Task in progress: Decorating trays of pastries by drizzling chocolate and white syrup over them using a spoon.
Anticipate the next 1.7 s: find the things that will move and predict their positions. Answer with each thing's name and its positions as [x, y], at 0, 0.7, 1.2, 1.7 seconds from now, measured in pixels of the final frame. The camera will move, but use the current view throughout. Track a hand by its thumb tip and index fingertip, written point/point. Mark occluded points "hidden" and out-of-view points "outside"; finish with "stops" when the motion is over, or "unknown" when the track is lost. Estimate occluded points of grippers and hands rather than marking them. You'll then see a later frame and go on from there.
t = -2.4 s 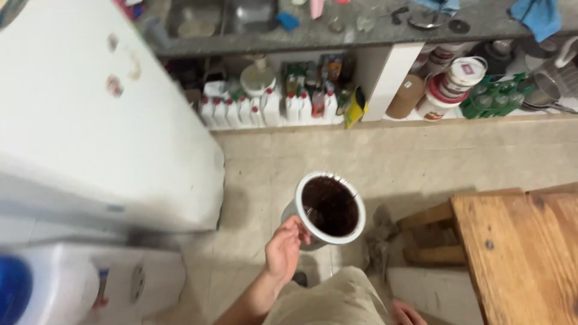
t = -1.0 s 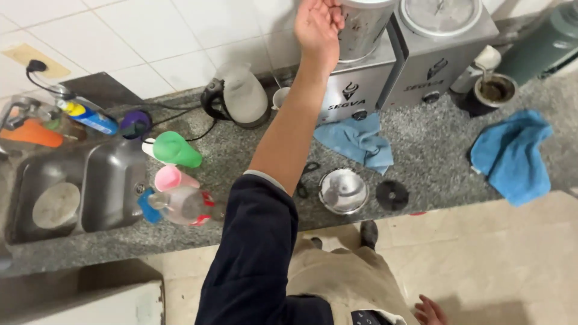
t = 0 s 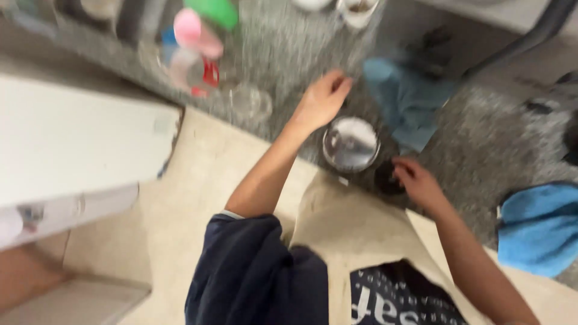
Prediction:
shiny chocolate-stained metal lid: [350, 144] [370, 135] hidden hidden
left hand: [349, 83]/[337, 93] [331, 137]/[343, 156] [323, 141]/[327, 158] [297, 147]/[304, 161]
right hand: [397, 170]/[393, 162] [392, 145]/[393, 140] unknown

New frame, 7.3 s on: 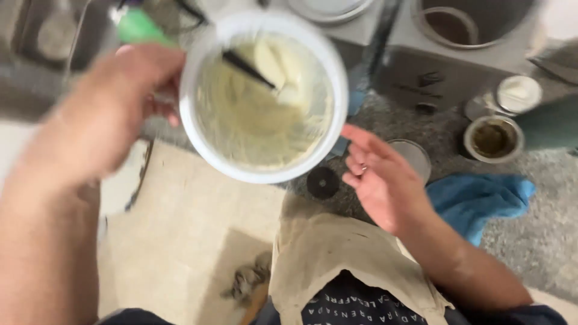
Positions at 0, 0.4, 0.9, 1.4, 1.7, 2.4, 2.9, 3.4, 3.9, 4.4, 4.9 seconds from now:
metal pot of white syrup: [264, 97] [177, 245] outside outside outside outside outside outside outside outside outside
black-handled spoon: [260, 77] [161, 250] outside outside outside outside outside outside outside outside outside
left hand: [166, 75]/[200, 95] [136, 258]/[155, 257] outside outside outside outside outside outside outside outside outside
right hand: [361, 156]/[343, 139] [263, 200]/[257, 192] [267, 208]/[272, 203] unknown

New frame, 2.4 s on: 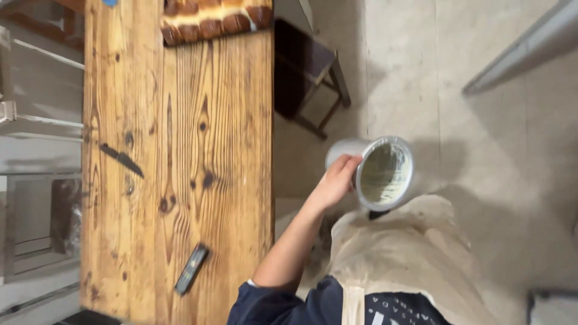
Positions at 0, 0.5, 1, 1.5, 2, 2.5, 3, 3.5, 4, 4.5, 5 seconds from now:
metal pot of white syrup: [377, 172] outside outside outside outside outside outside outside outside outside outside
black-handled spoon: [363, 154] outside outside outside outside outside outside hidden hidden hidden outside
left hand: [359, 155]/[360, 171] outside/[366, 2] outside outside outside outside outside outside outside outside outside
right hand: [460, 319]/[452, 303] [522, 81]/[519, 89] outside outside outside outside outside outside outside outside outside

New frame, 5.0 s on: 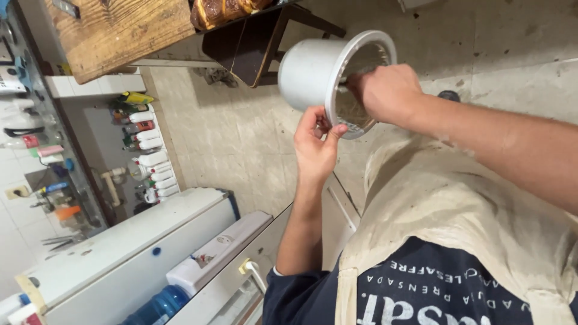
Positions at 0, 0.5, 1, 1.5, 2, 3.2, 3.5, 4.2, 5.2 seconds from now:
metal pot of white syrup: [336, 81] [322, 87] [314, 90] [317, 88] [316, 93] [332, 79] [335, 77] [326, 80] [292, 66]
black-handled spoon: [344, 84] [328, 88] [317, 87] hidden hidden hidden hidden [342, 78] hidden
left hand: [344, 122]/[332, 114] [325, 127]/[314, 122] [310, 129]/[299, 124] [314, 127]/[301, 120] [315, 130]/[302, 121] [351, 117]/[337, 114] [355, 117]/[341, 114] [334, 120]/[324, 118] [310, 103]/[299, 101]
right hand: [367, 89]/[362, 83] [355, 96]/[355, 95] [345, 99]/[342, 90] [334, 102]/[339, 107] [342, 102]/[343, 102] [362, 83]/[369, 80] [374, 79]/[382, 83] [366, 82]/[365, 83] [325, 66]/[340, 73]

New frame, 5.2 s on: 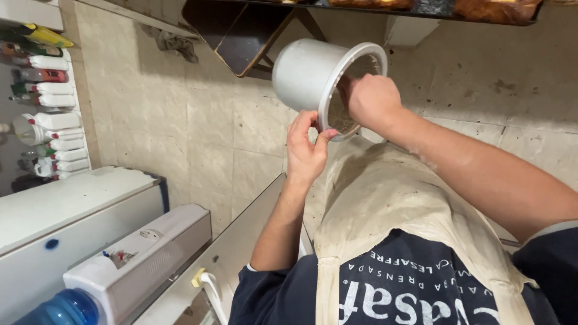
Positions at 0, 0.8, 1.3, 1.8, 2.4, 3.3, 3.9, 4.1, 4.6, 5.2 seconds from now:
metal pot of white syrup: [329, 86] [273, 69] [249, 69] [227, 80] [233, 78] [241, 71] [234, 68] [233, 67] [249, 74] [255, 73]
black-handled spoon: hidden [290, 71] [314, 49] [262, 67] [262, 78] hidden hidden [236, 80] [257, 72] [279, 72]
left hand: [340, 129]/[325, 124] [264, 111]/[256, 105] [220, 115]/[226, 102] [212, 130]/[219, 118] [225, 132]/[220, 127] [236, 134]/[236, 131] [230, 125]/[228, 125] [216, 126]/[214, 124] [229, 128]/[229, 120] [261, 129]/[254, 123]
right hand: [350, 92]/[359, 102] [299, 70]/[303, 71] [339, 56]/[338, 47] [281, 82]/[285, 79] [273, 97]/[285, 101] [297, 105]/[302, 115] [253, 98]/[253, 101] [248, 81]/[249, 90] [282, 76]/[276, 71] [279, 99]/[287, 107]

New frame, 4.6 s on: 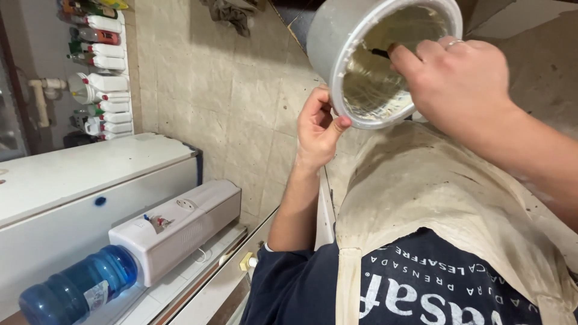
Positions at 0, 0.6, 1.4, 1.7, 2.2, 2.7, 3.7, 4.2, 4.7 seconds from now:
metal pot of white syrup: [387, 54] [383, 53] [409, 60] [407, 56] [389, 47] [387, 49] [376, 29] [363, 38] [345, 39]
black-handled spoon: [379, 52] [410, 54] [455, 58] [460, 49] [462, 34] [446, 34] [369, 53] [347, 54] [344, 40]
left hand: [348, 118]/[340, 107] [376, 122]/[365, 113] [370, 109]/[365, 100] [372, 106]/[365, 98] [365, 93]/[359, 86] [362, 93]/[358, 85] [357, 102]/[346, 93] [349, 108]/[336, 99] [342, 110]/[330, 102]
right hand: [412, 59]/[405, 53] [387, 86]/[392, 96] [502, 75]/[486, 60] [512, 65]/[491, 50] [524, 51]/[503, 34] [497, 51]/[480, 32] [391, 66]/[399, 78] [369, 77]/[377, 88] [356, 75]/[362, 76]

